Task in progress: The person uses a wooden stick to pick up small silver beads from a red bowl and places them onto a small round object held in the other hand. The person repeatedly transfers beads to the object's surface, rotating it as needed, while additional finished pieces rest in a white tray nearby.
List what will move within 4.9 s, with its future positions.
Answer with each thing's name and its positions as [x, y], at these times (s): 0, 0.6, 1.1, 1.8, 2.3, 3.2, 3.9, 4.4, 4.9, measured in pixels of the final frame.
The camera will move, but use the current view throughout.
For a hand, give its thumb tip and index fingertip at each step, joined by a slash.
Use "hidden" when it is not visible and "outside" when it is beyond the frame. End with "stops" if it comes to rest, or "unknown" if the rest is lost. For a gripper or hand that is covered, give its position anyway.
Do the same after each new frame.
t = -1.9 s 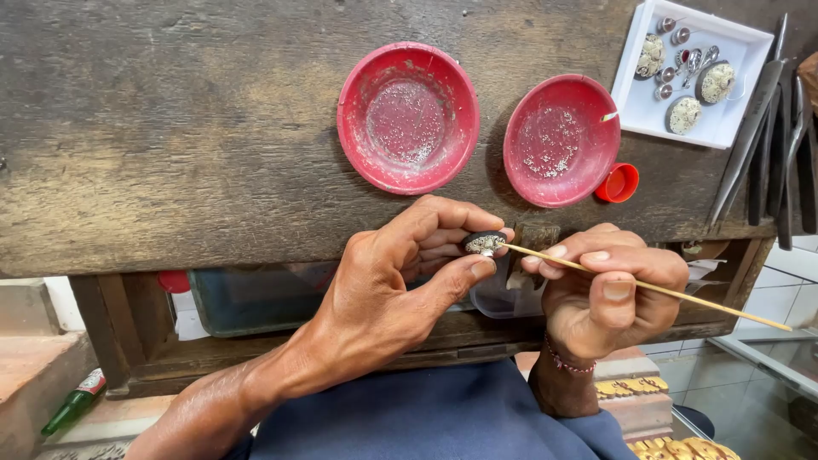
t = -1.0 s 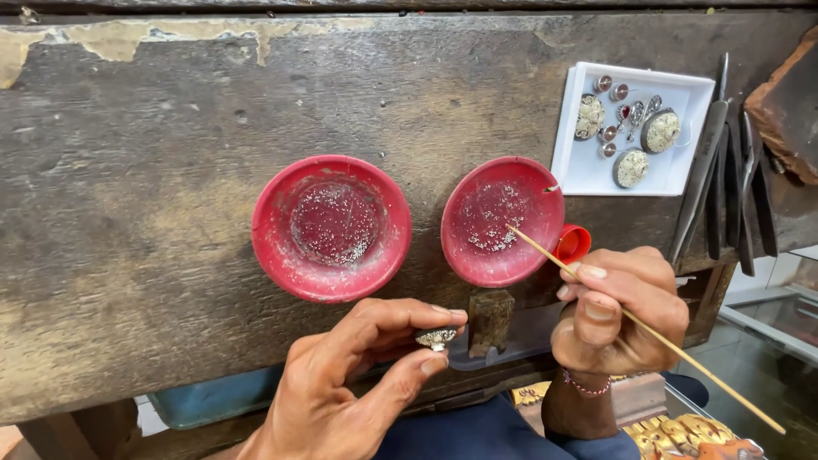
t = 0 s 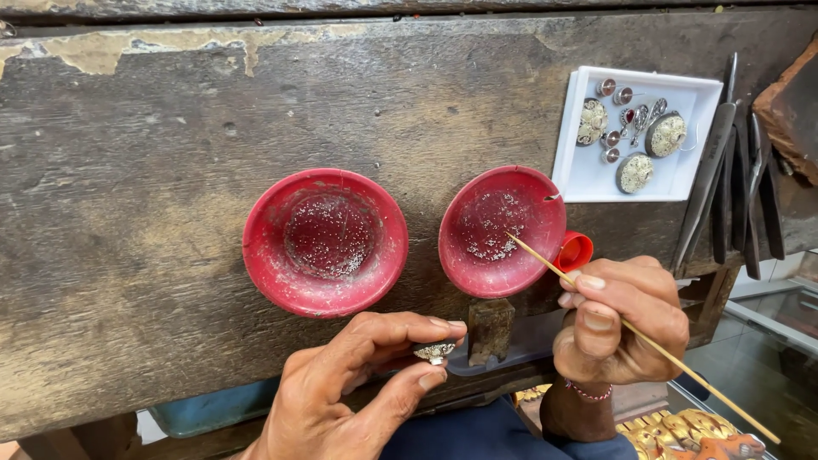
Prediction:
thin wooden stick: [643, 337] [661, 326] [657, 320] [552, 304] [634, 330] [654, 339] [656, 335] [659, 334] [680, 384]
right hand: [602, 306]/[599, 292] [623, 290]/[614, 279] [618, 281]/[612, 272] [536, 269]/[527, 226] [640, 362]/[626, 277] [591, 284]/[586, 272] [594, 278]/[586, 271] [590, 282]/[589, 266] [621, 354]/[609, 315]

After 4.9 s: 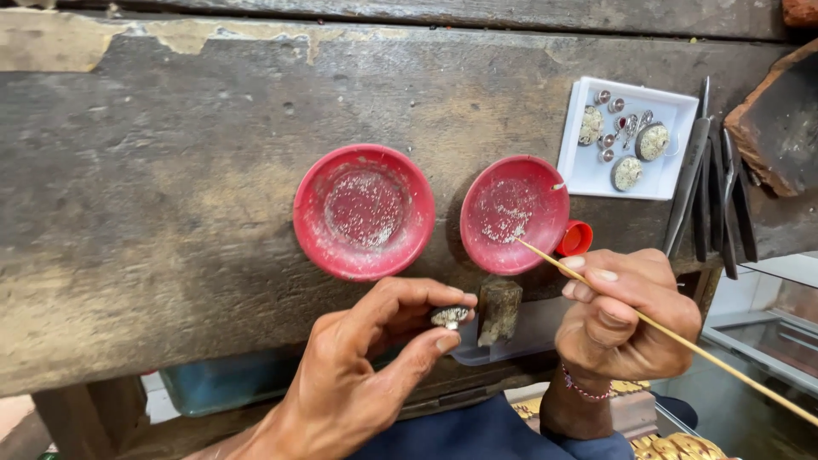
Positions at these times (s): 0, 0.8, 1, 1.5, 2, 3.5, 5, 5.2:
thin wooden stick: [671, 333] [606, 373] [605, 372] [602, 366] [605, 367] [609, 373] [666, 345] [683, 346]
left hand: [451, 338]/[458, 299] [452, 349]/[452, 307] [452, 351]/[454, 309] [452, 349]/[454, 308] [452, 347]/[454, 306] [454, 353]/[459, 302] stops
right hand: [620, 308]/[608, 282] [565, 351]/[554, 333] [563, 349]/[549, 333] [559, 345]/[543, 329] [562, 347]/[544, 329] [583, 355]/[573, 331] [643, 324]/[643, 296] [658, 328]/[652, 297]

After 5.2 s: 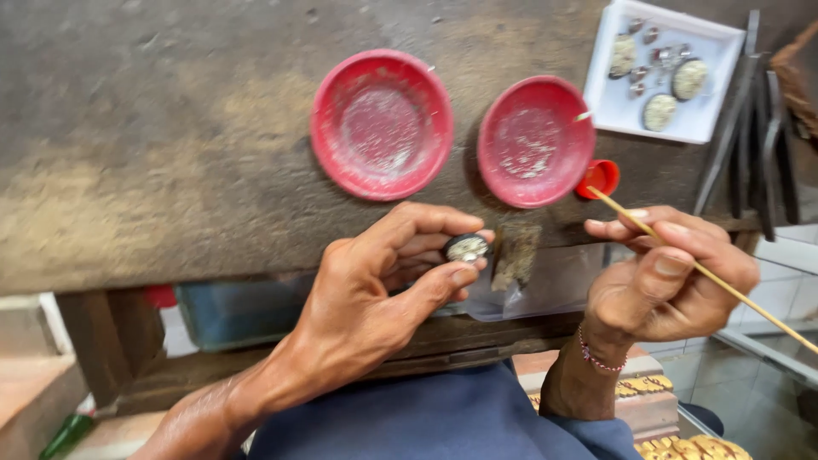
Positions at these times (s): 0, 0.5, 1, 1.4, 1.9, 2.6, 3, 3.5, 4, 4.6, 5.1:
thin wooden stick: [714, 277] [750, 265] [737, 262] [741, 263] [739, 264] [735, 269] [741, 271] [737, 293] [648, 322] [641, 320] [638, 317]
right hand: [688, 255]/[682, 232] [686, 218]/[671, 212] [666, 214]/[657, 207] [673, 215]/[661, 208] [668, 213]/[657, 209] [668, 218]/[661, 212] [681, 223]/[671, 213] [684, 261]/[670, 243] [587, 295]/[579, 277] [578, 292]/[569, 277] [569, 288]/[561, 274]

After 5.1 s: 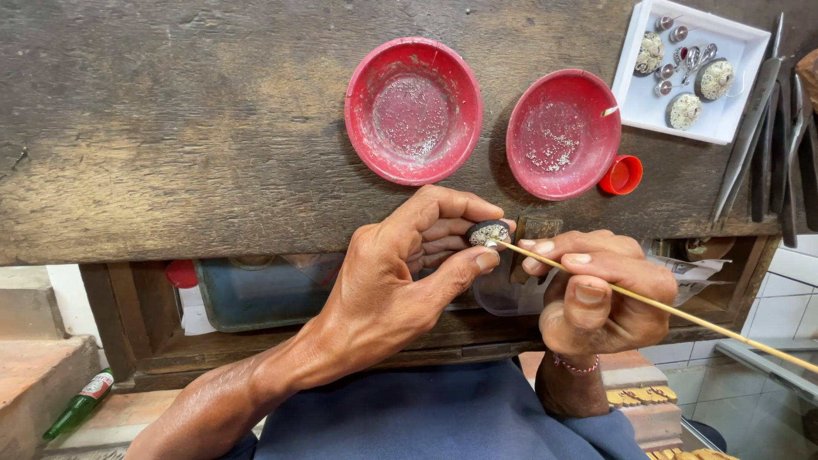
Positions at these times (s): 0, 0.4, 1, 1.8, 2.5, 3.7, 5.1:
thin wooden stick: [662, 305] [661, 302] [664, 294] [661, 280] [659, 270] [687, 287] [659, 287]
right hand: [592, 275]/[583, 263] [599, 275]/[589, 263] [602, 269]/[593, 265] [599, 258]/[586, 253] [602, 252]/[590, 252] [620, 260]/[604, 251] [589, 261]/[587, 254]

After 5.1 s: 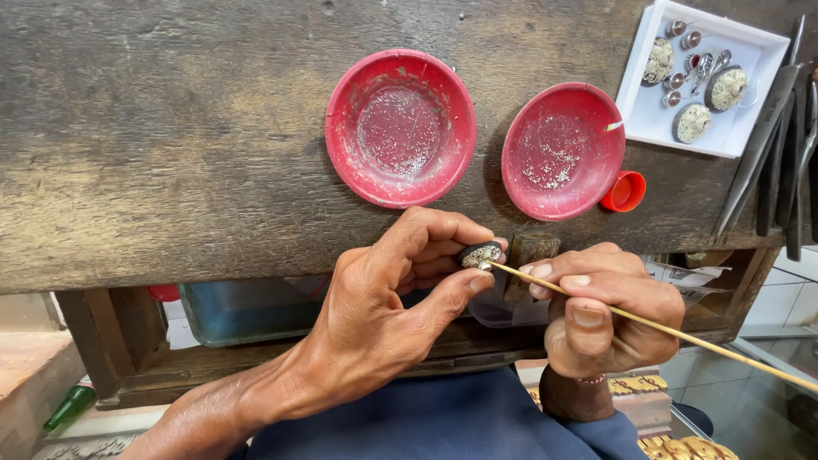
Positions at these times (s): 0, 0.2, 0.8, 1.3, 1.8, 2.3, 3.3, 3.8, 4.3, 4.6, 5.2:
thin wooden stick: [658, 326] [659, 330] [670, 337] [664, 333] [715, 276] [710, 269] [702, 293] [672, 325] [664, 327] stops
right hand: [586, 294]/[583, 283] [585, 296]/[579, 285] [591, 304]/[571, 291] [616, 319]/[588, 300] [669, 232]/[655, 229] [658, 225]/[646, 218] [663, 266]/[644, 253] [627, 303]/[607, 281] [608, 300]/[594, 281] [605, 296]/[590, 278] [610, 301]/[592, 279]

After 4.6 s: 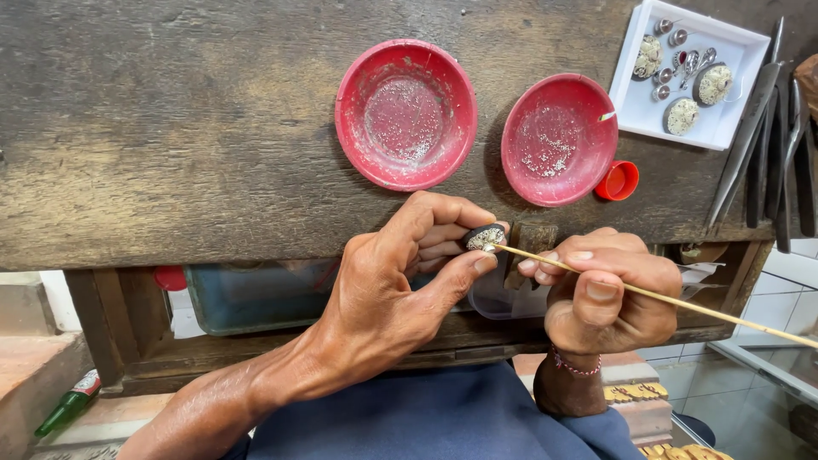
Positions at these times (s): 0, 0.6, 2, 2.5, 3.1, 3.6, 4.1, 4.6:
thin wooden stick: [660, 296] [659, 297] [690, 238] [687, 236] [687, 234] [681, 251] [661, 265] [654, 262]
right hand: [603, 272]/[588, 258] [608, 275]/[590, 259] [643, 202]/[629, 201] [642, 201]/[629, 200] [643, 199]/[630, 199] [653, 235]/[624, 236] [612, 251]/[588, 248] [601, 249]/[580, 244]

